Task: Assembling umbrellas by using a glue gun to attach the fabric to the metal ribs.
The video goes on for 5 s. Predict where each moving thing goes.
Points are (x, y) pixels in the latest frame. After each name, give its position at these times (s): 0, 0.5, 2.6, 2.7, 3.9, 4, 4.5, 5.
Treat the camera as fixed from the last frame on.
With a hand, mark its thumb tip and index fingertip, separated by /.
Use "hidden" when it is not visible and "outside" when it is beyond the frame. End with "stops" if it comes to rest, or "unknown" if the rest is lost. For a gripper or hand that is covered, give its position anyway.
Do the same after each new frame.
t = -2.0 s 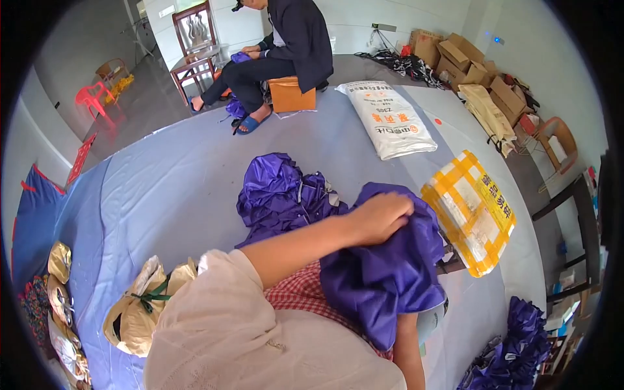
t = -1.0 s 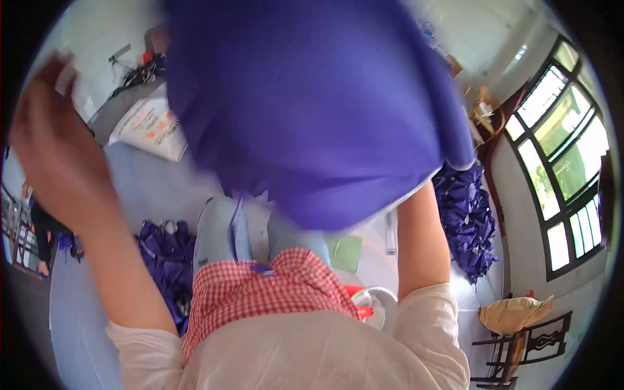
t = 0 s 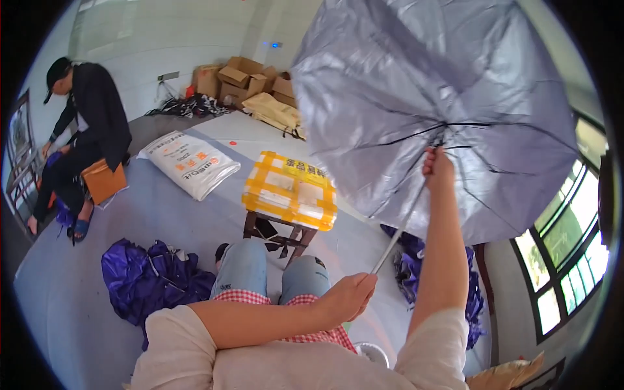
purple umbrella with silver lining: (439, 127) (460, 101) (391, 89) (385, 92) (443, 160) (453, 148) (472, 192) (458, 156)
left hand: (376, 282)/(369, 297) (328, 240)/(323, 238) outside outside (260, 9)/(258, 7) (254, 72)/(250, 73) (420, 313)/(417, 333) (492, 271)/(477, 305)
right hand: (446, 147)/(432, 150) (463, 146)/(449, 151) (429, 158)/(421, 167) (429, 156)/(421, 163) (473, 166)/(465, 174) (479, 165)/(468, 170) (493, 164)/(481, 164) (455, 120)/(441, 123)

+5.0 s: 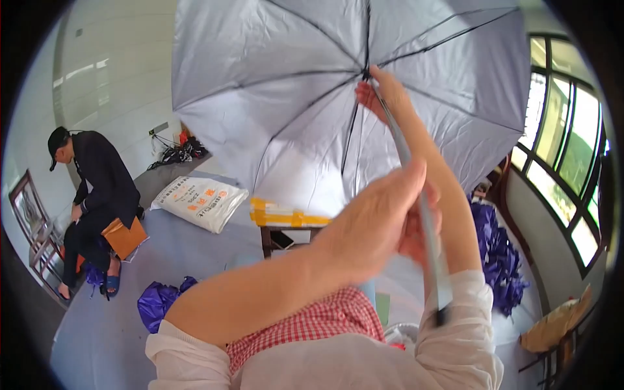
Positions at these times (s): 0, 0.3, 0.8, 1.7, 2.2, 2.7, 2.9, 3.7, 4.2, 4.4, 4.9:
purple umbrella with silver lining: (361, 88) (305, 132) (280, 222) (284, 243) (285, 236) (280, 218) (277, 219) (276, 223) (277, 238) (276, 247) (274, 251)
red and white tagging (glue) gun: (398, 346) (398, 346) (398, 346) (388, 364) (423, 326) (302, 229) (298, 233) (299, 229) (308, 236) (304, 283) (296, 279)
left hand: (415, 160)/(429, 210) (263, 222)/(246, 198) (278, 287)/(275, 262) (266, 263)/(263, 257) (281, 240)/(278, 231) (281, 242)/(279, 228) (279, 242)/(277, 227) (279, 242)/(278, 227) (278, 254)/(275, 251) (279, 270)/(274, 269) (274, 269)/(273, 269)
right hand: (374, 67)/(364, 76) (344, 79)/(328, 90) (286, 185)/(290, 183) (377, 368)/(397, 361) (413, 329)/(410, 328) (292, 222)/(291, 225) (289, 226)/(287, 229) (292, 221)/(288, 226) (300, 226)/(296, 234) (295, 271)/(291, 279) (287, 269)/(283, 276)

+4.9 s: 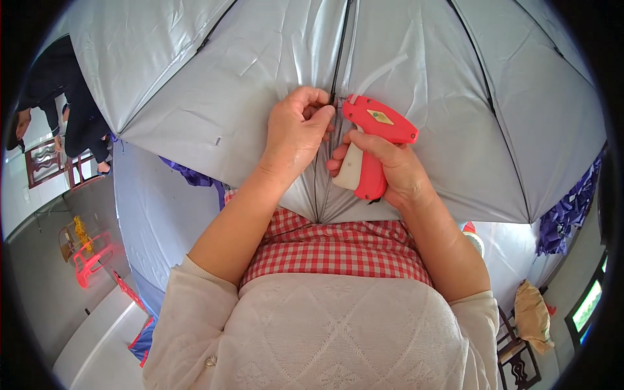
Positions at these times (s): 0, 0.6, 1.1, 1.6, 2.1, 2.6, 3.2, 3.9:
purple umbrella with silver lining: (333, 63) (336, 67) (341, 63) (338, 21) outside outside (344, 6) (336, 56)
red and white tagging (glue) gun: (372, 142) (371, 139) (370, 138) (428, 117) (396, 12) (394, 16) (404, 13) (378, 135)
left hand: (330, 109)/(328, 103) (328, 106)/(328, 101) (330, 106)/(330, 100) (234, 73)/(218, 42) (342, 17)/outside (343, 15)/outside (343, 23)/(337, 9) (332, 101)/(329, 98)
right hand: (357, 131)/(348, 136) (357, 129)/(346, 135) (357, 123)/(346, 130) (405, 102)/(390, 112) outside/(369, 7) (375, 2)/(365, 10) outside/(378, 19) (362, 122)/(351, 131)

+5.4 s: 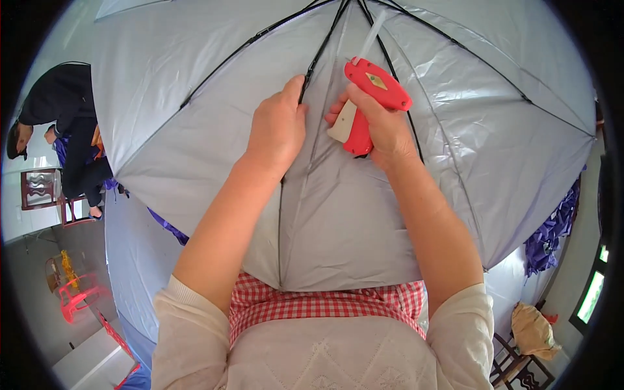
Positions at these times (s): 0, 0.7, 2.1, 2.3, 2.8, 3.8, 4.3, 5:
purple umbrella with silver lining: (327, 73) (318, 80) (311, 138) (311, 144) (307, 154) (329, 96) (323, 78) (316, 83)
red and white tagging (glue) gun: (367, 103) (364, 116) (344, 224) (346, 214) (339, 216) (363, 152) (363, 114) (360, 110)
left hand: (301, 105)/(299, 75) (320, 124)/(315, 93) (308, 172)/(299, 170) (304, 180)/(298, 177) (300, 187)/(299, 185) (289, 119)/(283, 93) (316, 135)/(313, 97) (319, 135)/(316, 98)
right hand: (349, 91)/(344, 98) (349, 105)/(340, 113) (334, 210)/(325, 218) (334, 204)/(324, 210) (327, 206)/(316, 216) (349, 139)/(342, 141) (346, 101)/(340, 106) (345, 96)/(336, 109)

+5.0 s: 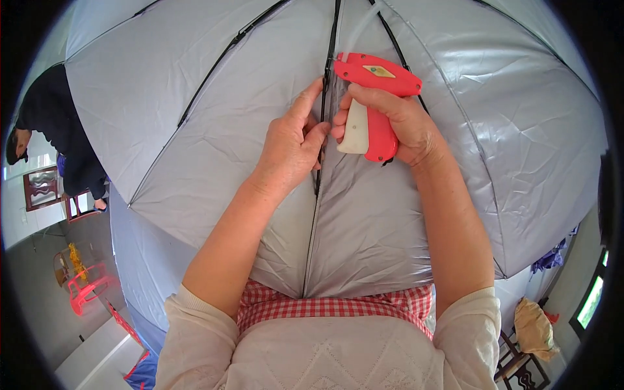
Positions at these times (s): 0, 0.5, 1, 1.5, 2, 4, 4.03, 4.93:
purple umbrella with silver lining: (322, 68) (317, 107) (316, 132) (313, 142) (337, 131) (335, 64) (335, 63) (323, 120)
red and white tagging (glue) gun: (373, 100) (396, 141) (356, 215) (348, 214) (345, 212) (388, 102) (389, 103) (355, 231)
left hand: (326, 127)/(322, 85) (313, 163)/(304, 156) (312, 182)/(306, 179) (305, 183)/(303, 177) (307, 185)/(307, 181) (337, 121)/(334, 81) (337, 120)/(332, 81) (325, 170)/(315, 166)
right hand: (356, 85)/(346, 98) (376, 123)/(363, 140) (342, 205)/(332, 211) (333, 205)/(323, 215) (324, 204)/(321, 212) (367, 90)/(362, 106) (368, 90)/(362, 107) (346, 222)/(336, 226)

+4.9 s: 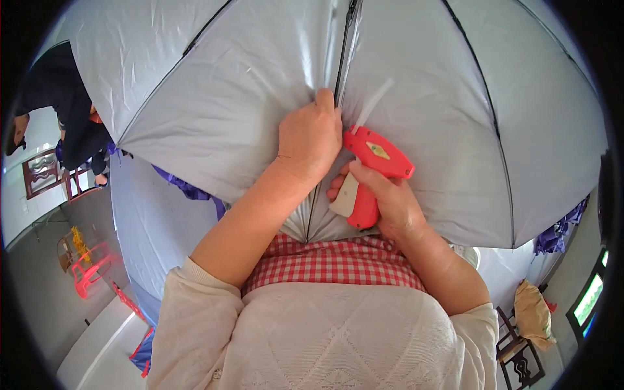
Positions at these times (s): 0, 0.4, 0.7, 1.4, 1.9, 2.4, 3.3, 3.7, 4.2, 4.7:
purple umbrella with silver lining: (333, 63) (333, 81) (330, 87) (333, 87) (351, 53) (373, 7) (364, 13) (364, 15) (366, 21) (354, 42)
red and white tagging (glue) gun: (369, 174) (370, 156) (368, 162) (366, 156) (423, 125) (423, 54) (411, 46) (413, 43) (412, 39) (437, 68)
left hand: (335, 114)/(325, 109) (326, 130)/(320, 123) (325, 129)/(321, 123) (322, 125)/(318, 120) (230, 80)/(220, 48) (374, 45)/(363, 14) (359, 48)/(354, 15) (360, 47)/(359, 14) (362, 49)/(362, 16) (348, 75)/(340, 65)
right hand: (359, 163)/(348, 169) (359, 142)/(347, 147) (355, 151)/(343, 157) (350, 144)/(339, 153) (402, 114)/(387, 123) (409, 37)/(398, 45) (392, 34)/(384, 38) (399, 30)/(386, 40) (398, 24)/(385, 37) (423, 45)/(406, 61)

